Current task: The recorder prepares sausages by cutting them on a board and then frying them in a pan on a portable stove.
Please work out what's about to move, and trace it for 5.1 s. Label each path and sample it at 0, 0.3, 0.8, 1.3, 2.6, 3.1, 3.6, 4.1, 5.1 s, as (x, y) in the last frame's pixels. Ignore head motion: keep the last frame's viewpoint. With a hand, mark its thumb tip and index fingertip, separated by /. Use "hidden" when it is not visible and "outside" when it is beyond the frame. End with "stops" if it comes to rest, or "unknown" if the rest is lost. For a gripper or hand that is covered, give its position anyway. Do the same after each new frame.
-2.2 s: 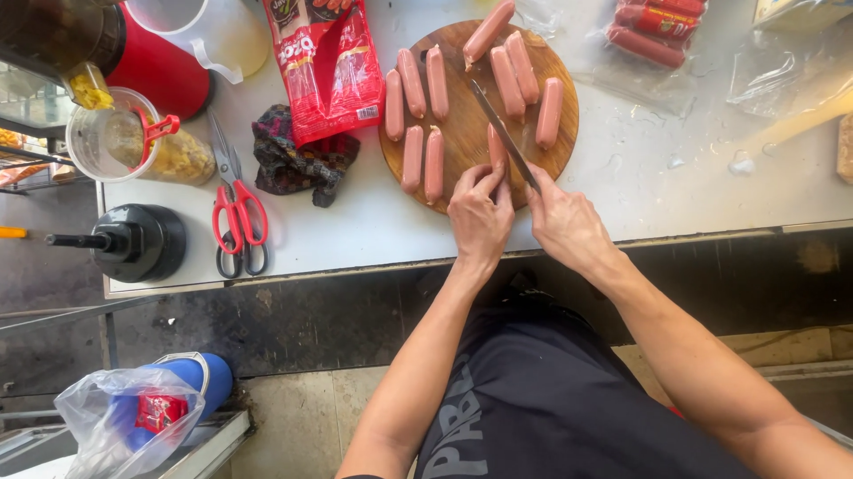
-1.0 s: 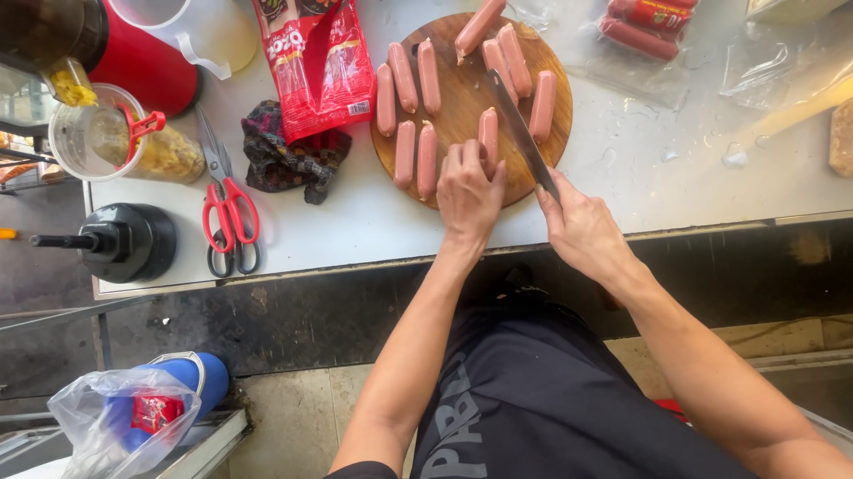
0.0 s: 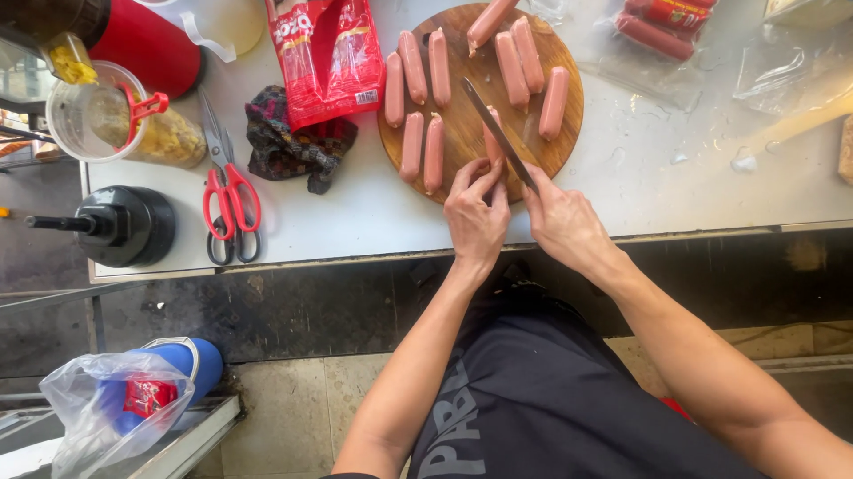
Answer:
kitchen knife with wooden handle: (508, 148) (506, 153) (551, 125) (589, 124) (508, 136) (504, 156) (529, 136) (521, 145) (494, 154)
pink sausage: (493, 140) (494, 132) (493, 112) hidden (402, 66) stops
pink sausage: (490, 19) (490, 19) (490, 19) (490, 19) (488, 137) (493, 128) (491, 127) (486, 137) (480, 137)
left hand: (504, 174)/(504, 156) (503, 172)/(503, 157) (511, 130)/(488, 123) (449, 37)/(431, 35) (497, 170)/(500, 150) (496, 170)/(499, 152) (516, 163)/(509, 152) (495, 151)/(488, 140) (492, 177)/(490, 159)
right hand: (525, 191)/(516, 164) (528, 196)/(516, 172) (557, 170)/(549, 156) (587, 168)/(579, 175) (524, 180)/(515, 155) (524, 198)/(513, 171) (542, 177)/(531, 158) (534, 184)/(527, 162) (514, 193)/(499, 165)

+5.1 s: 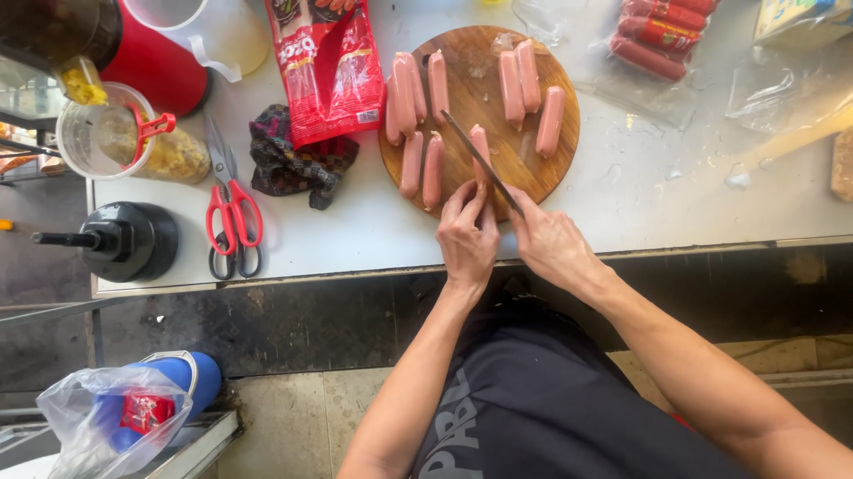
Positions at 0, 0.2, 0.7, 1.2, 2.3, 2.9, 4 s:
kitchen knife with wooden handle: (493, 174) (502, 167) (559, 150) (585, 143) (629, 136) (556, 177) (511, 145)
pink sausage: (480, 158) (483, 152) (427, 81) stops
pink sausage: (510, 87) (510, 87) (510, 87) (523, 79) (505, 57) (494, 156) (496, 153)
left hand: (491, 196)/(490, 179) (490, 188)/(485, 174) (441, 97)/(423, 73) (544, 87)/(504, 57) (514, 64)/(503, 39) (504, 161)/(491, 134) (505, 178)/(507, 166)
right hand: (513, 212)/(498, 185) (518, 206)/(506, 183) (569, 195)/(566, 173) (589, 182)/(582, 168) (625, 172)/(618, 156) (571, 208)/(562, 193) (532, 190)/(520, 167)

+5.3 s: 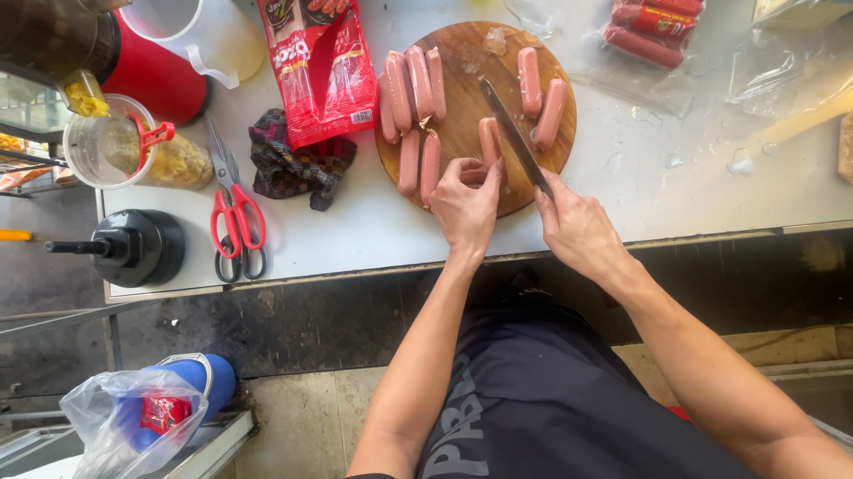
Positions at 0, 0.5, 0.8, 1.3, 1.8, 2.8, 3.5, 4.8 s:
kitchen knife with wooden handle: (525, 150) (505, 154) (494, 142) (489, 145) (493, 162) (589, 150) (541, 150) (506, 162)
pink sausage: (490, 149) (481, 151) (482, 150) (483, 150) (483, 147) (455, 72) stops
pink sausage: (529, 81) (529, 81) (529, 81) (529, 81) (529, 81) (502, 73) (498, 150) (501, 144)
left hand: (500, 168)/(483, 167) (494, 167)/(491, 151) (496, 177)/(497, 161) (493, 189)/(499, 170) (492, 186)/(495, 169) (516, 56)/(502, 64) (508, 164)/(506, 148) (501, 185)/(502, 162)
right hand: (541, 192)/(531, 173) (526, 195)/(515, 169) (518, 184)/(506, 158) (509, 184)/(499, 163) (516, 201)/(504, 174) (593, 189)/(587, 172) (557, 193)/(550, 168) (524, 202)/(514, 175)

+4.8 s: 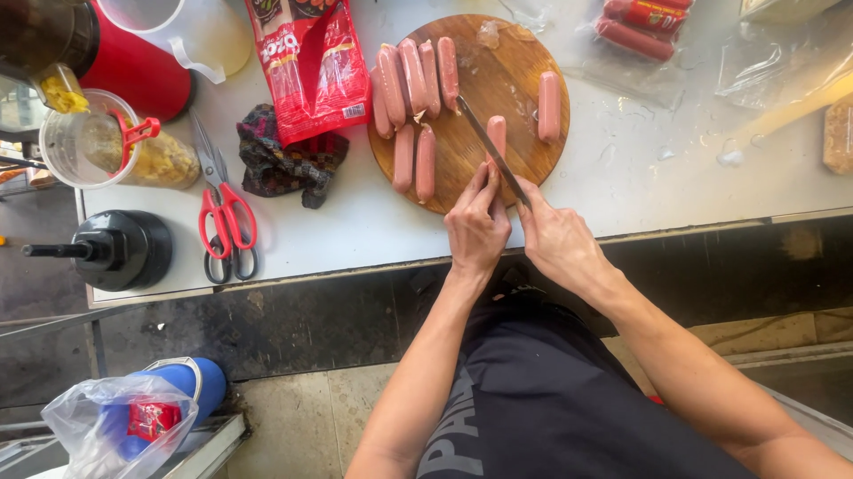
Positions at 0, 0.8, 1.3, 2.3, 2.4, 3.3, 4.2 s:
kitchen knife with wooden handle: (503, 165) (538, 148) (527, 151) (512, 144) (506, 133) (575, 126) (590, 146)
pink sausage: (496, 146) (493, 146) (499, 147) (500, 140) (501, 137) (504, 124) (437, 69)
pink sausage: (549, 106) (549, 106) (549, 106) (549, 106) (549, 106) (549, 106) (508, 102)
left hand: (498, 188)/(498, 165) (507, 169)/(486, 153) (506, 163)/(501, 147) (501, 176)/(504, 153) (502, 176)/(506, 154) (518, 132)/(495, 135) (520, 112)/(501, 89)
right hand: (522, 205)/(511, 178) (553, 191)/(544, 166) (544, 193)/(536, 166) (527, 186)/(516, 156) (524, 178)/(511, 149) (575, 165)/(567, 145) (594, 175)/(587, 166)

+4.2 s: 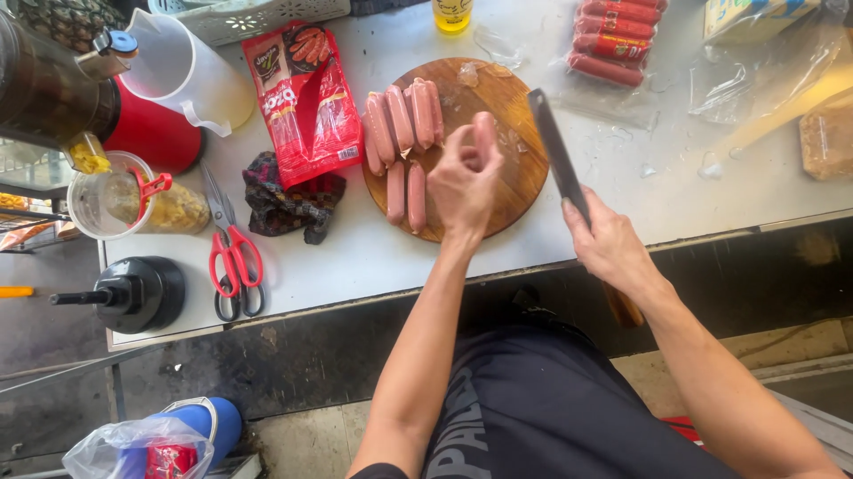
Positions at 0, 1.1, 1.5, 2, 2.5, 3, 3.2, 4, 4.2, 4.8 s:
kitchen knife with wooden handle: (565, 176) (505, 166) (495, 172) (511, 175) (516, 174) (494, 160) (492, 168) (519, 133) (507, 122) (502, 127)
pink sausage: (485, 140) (489, 163) (486, 165) (488, 166) (484, 163) (481, 169) (480, 166) (477, 165) (411, 188) (411, 184)
left hand: (497, 149)/(477, 129) (498, 187)/(500, 172) (496, 198)/(495, 180) (496, 192)/(495, 177) (492, 178)/(481, 171) (490, 193)/(488, 178) (490, 194)/(490, 177) (495, 170)/(474, 161) (425, 193)/(403, 183) (423, 200)/(398, 197)
right hand: (571, 203)/(566, 194) (524, 204)/(514, 180) (517, 209)/(507, 185) (524, 212)/(514, 190) (532, 208)/(523, 189) (510, 197)/(500, 174) (507, 202)/(499, 181) (529, 173)/(534, 130) (525, 166)/(529, 115) (500, 152)/(522, 84)

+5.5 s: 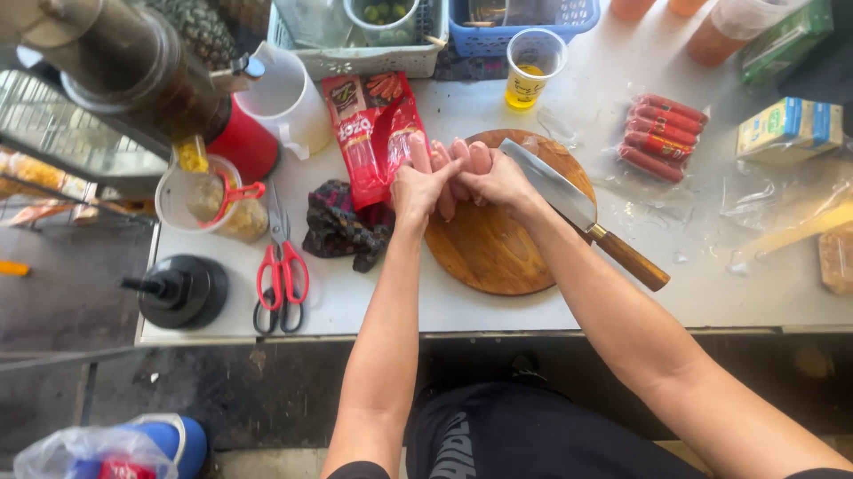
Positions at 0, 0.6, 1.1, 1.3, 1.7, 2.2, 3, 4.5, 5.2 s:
bunch of pink sausages: (431, 170) (570, 188) outside outside outside outside outside outside outside
bunch of pink sausages: (468, 168) (714, 220) hidden hidden hidden hidden outside outside outside
left hand: (467, 165)/(426, 170) (603, 167)/(560, 200) outside outside outside outside outside outside outside
right hand: (449, 178)/(464, 171) (588, 191)/(604, 204) outside outside outside outside outside outside outside

